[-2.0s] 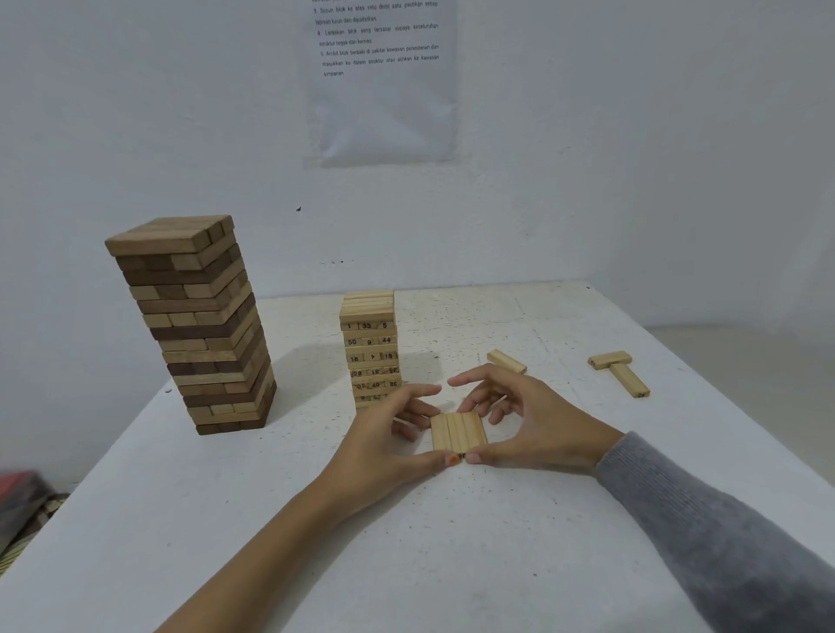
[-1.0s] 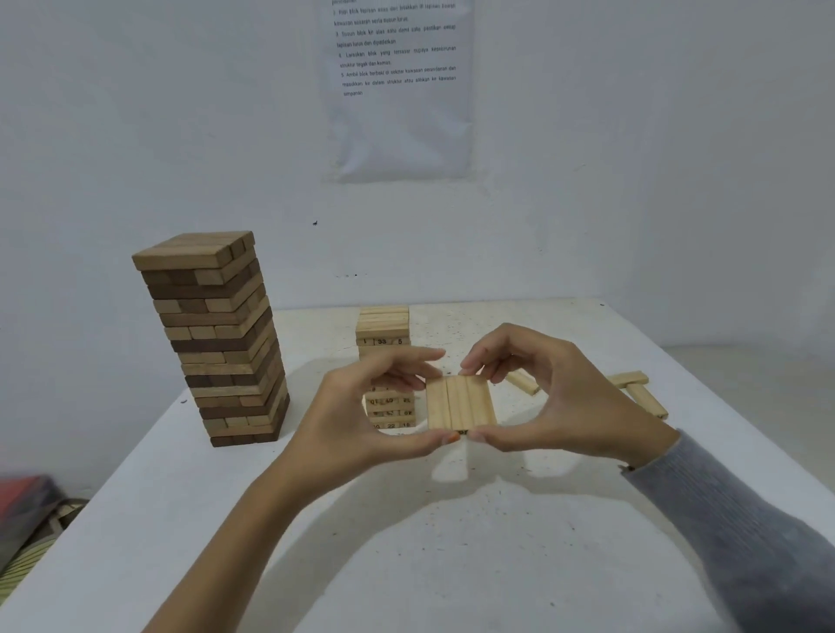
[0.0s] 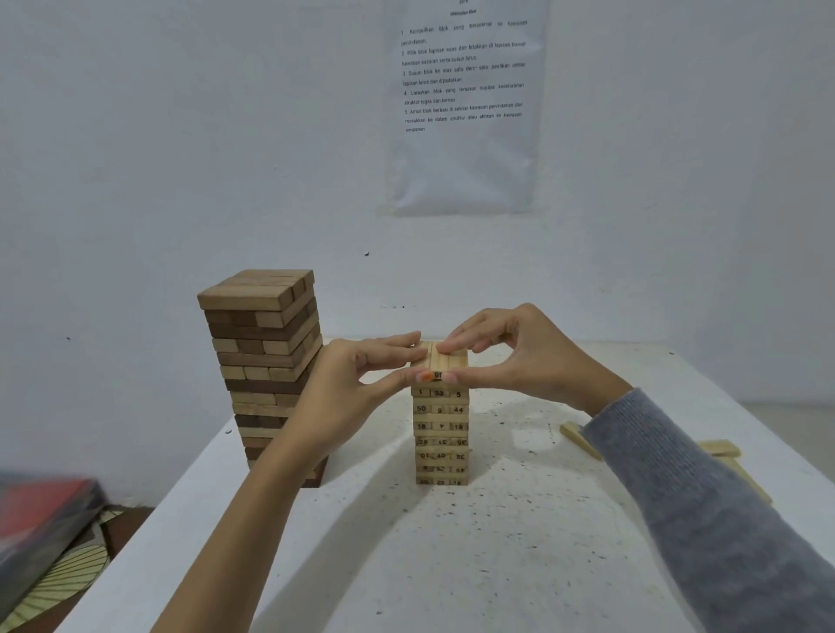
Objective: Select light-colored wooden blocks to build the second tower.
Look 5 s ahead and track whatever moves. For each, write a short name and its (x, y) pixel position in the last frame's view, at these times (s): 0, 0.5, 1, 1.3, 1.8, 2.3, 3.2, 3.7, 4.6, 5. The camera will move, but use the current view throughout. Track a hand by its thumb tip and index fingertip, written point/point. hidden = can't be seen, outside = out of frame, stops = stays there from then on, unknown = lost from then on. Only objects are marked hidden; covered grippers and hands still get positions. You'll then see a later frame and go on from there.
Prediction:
light wooden block: (582, 440) (582, 440) (582, 440) (582, 440) (582, 440) (582, 440) (613, 444) (630, 446) (576, 477) (535, 529)
light wooden block: (715, 449) (715, 449) (715, 449) (715, 449) (715, 449) (715, 449) (718, 449) (719, 449) (622, 471) (567, 530)
light wooden block: (745, 480) (745, 480) (745, 480) (745, 480) (745, 480) (745, 480) hidden hidden (663, 470) (613, 517)
left hand: (427, 377)/(433, 351) (430, 375)/(435, 349) (394, 328)/(401, 314) (409, 335)/(461, 339) (418, 336)/(458, 357) (403, 328)/(451, 323) (618, 441)/(629, 413) (642, 442)/(632, 427) (588, 471)/(589, 450) (538, 518)/(544, 495)
right hand: (442, 377)/(436, 349) (442, 378)/(437, 351) (494, 326)/(485, 316) (469, 321)/(446, 332) (461, 316)/(444, 329) (481, 320)/(471, 321) (695, 433)/(688, 415) (721, 449)/(737, 465) (612, 460)/(606, 442) (551, 525)/(553, 497)

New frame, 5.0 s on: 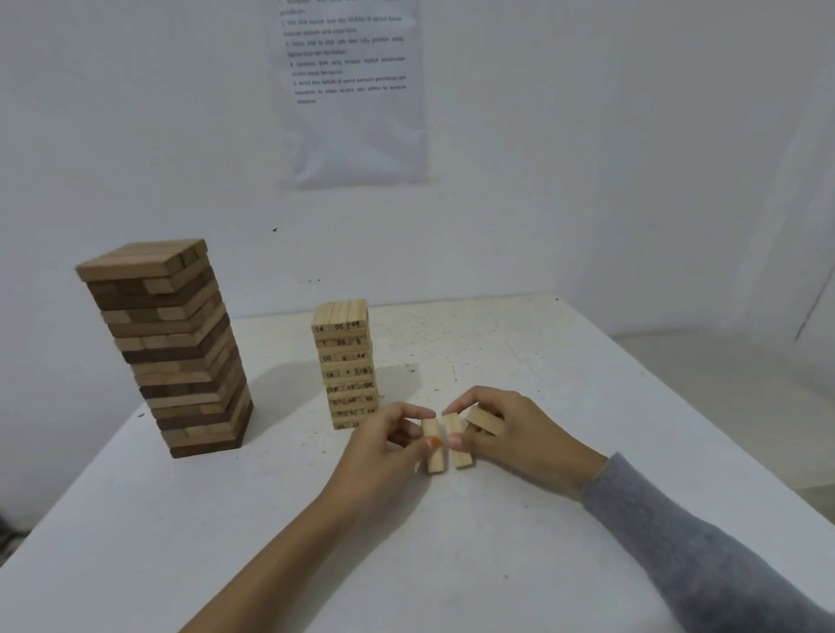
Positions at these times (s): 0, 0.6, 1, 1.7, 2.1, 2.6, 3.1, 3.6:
light wooden block: (434, 446) (440, 455) (456, 454) (462, 453) (463, 456) (462, 455) (449, 414) (343, 295)
light wooden block: (458, 441) (459, 448) (462, 443) (462, 438) (462, 440) (461, 441) (449, 400) (345, 281)
light wooden block: (487, 420) (480, 439) (469, 435) (461, 428) (460, 428) (458, 427) (446, 388) (341, 266)
left hand: (435, 436)/(438, 417) (433, 440)/(446, 416) (454, 453)/(446, 413) (454, 465)/(432, 403) (450, 463)/(432, 407) (443, 469)/(435, 401) (428, 417)/(425, 363) (310, 300)/(322, 259)
right hand: (445, 440)/(446, 418) (468, 418)/(465, 408) (454, 469)/(445, 396) unknown

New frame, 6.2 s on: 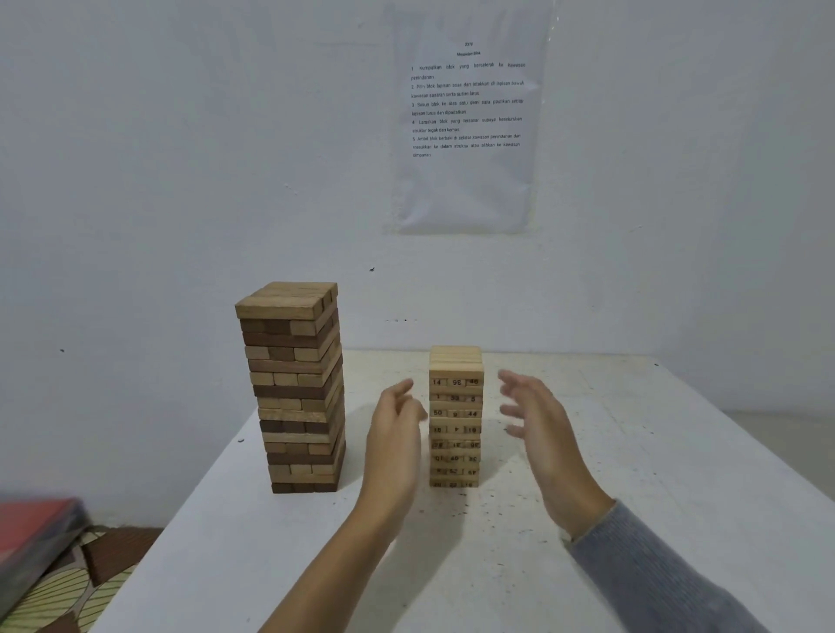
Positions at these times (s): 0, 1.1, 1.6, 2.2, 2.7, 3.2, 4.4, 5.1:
row of three light wooden blocks: (457, 378) (455, 380) (470, 370) (525, 338) (540, 315) stops
light wooden block: (457, 364) (454, 364) (468, 357) (524, 328) (539, 306) stops
light wooden block: (457, 356) (454, 356) (467, 349) (523, 321) (538, 301) stops
light wooden block: (457, 350) (454, 349) (467, 342) (521, 317) (538, 297) stops
small light numbered block tower: (455, 419) (454, 420) (468, 409) (521, 372) (535, 345) stops
left hand: (422, 398)/(422, 370) (453, 485)/(436, 444) (464, 478)/(448, 437) (518, 426)/(500, 392) (532, 393)/(517, 365) (531, 386)/(509, 360) (305, 512)/(294, 497) (302, 492)/(293, 454)
right hand: (509, 384)/(492, 366) (459, 489)/(472, 452) (472, 475)/(486, 443) (522, 431)/(534, 406) (535, 396)/(548, 376) (539, 389)/(553, 366) (347, 497)/(355, 462) (310, 484)/(340, 441)

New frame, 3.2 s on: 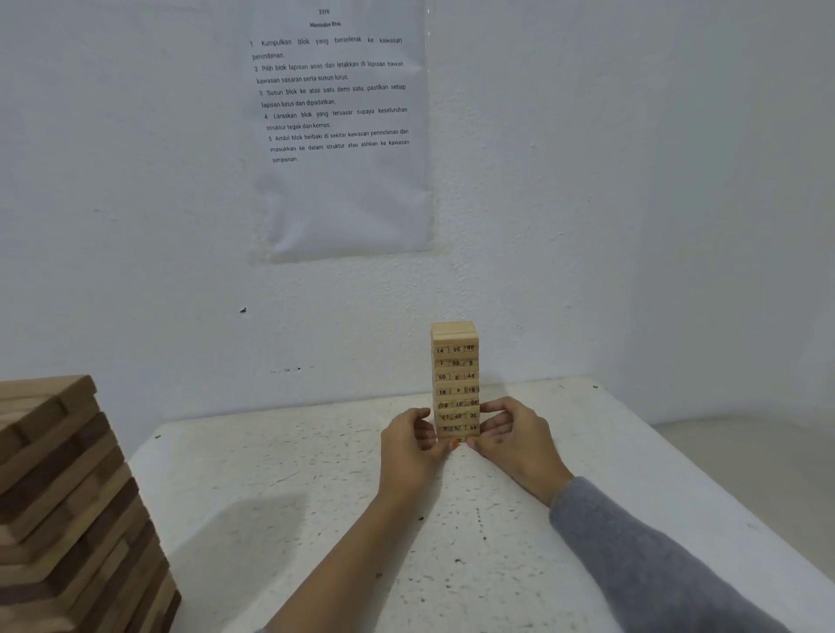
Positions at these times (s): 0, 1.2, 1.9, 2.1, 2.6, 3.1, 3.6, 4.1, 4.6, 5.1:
tall dark and light block tower: (65, 525) (65, 525) (81, 534) (86, 532) (90, 528) (86, 531) (165, 492) (241, 451) (308, 413) (360, 380)
left hand: (455, 441)/(428, 408) outside outside outside outside outside outside/(151, 586) (234, 585)/(233, 541) (299, 527)/(296, 492) (355, 475)/(350, 445)
right hand: (466, 442)/(480, 410) outside outside/(145, 615) outside/(151, 610) outside/(168, 587) outside/(153, 598) (174, 629)/(207, 561) (253, 560)/(278, 509) (316, 508)/(332, 468) (371, 459)/(376, 435)

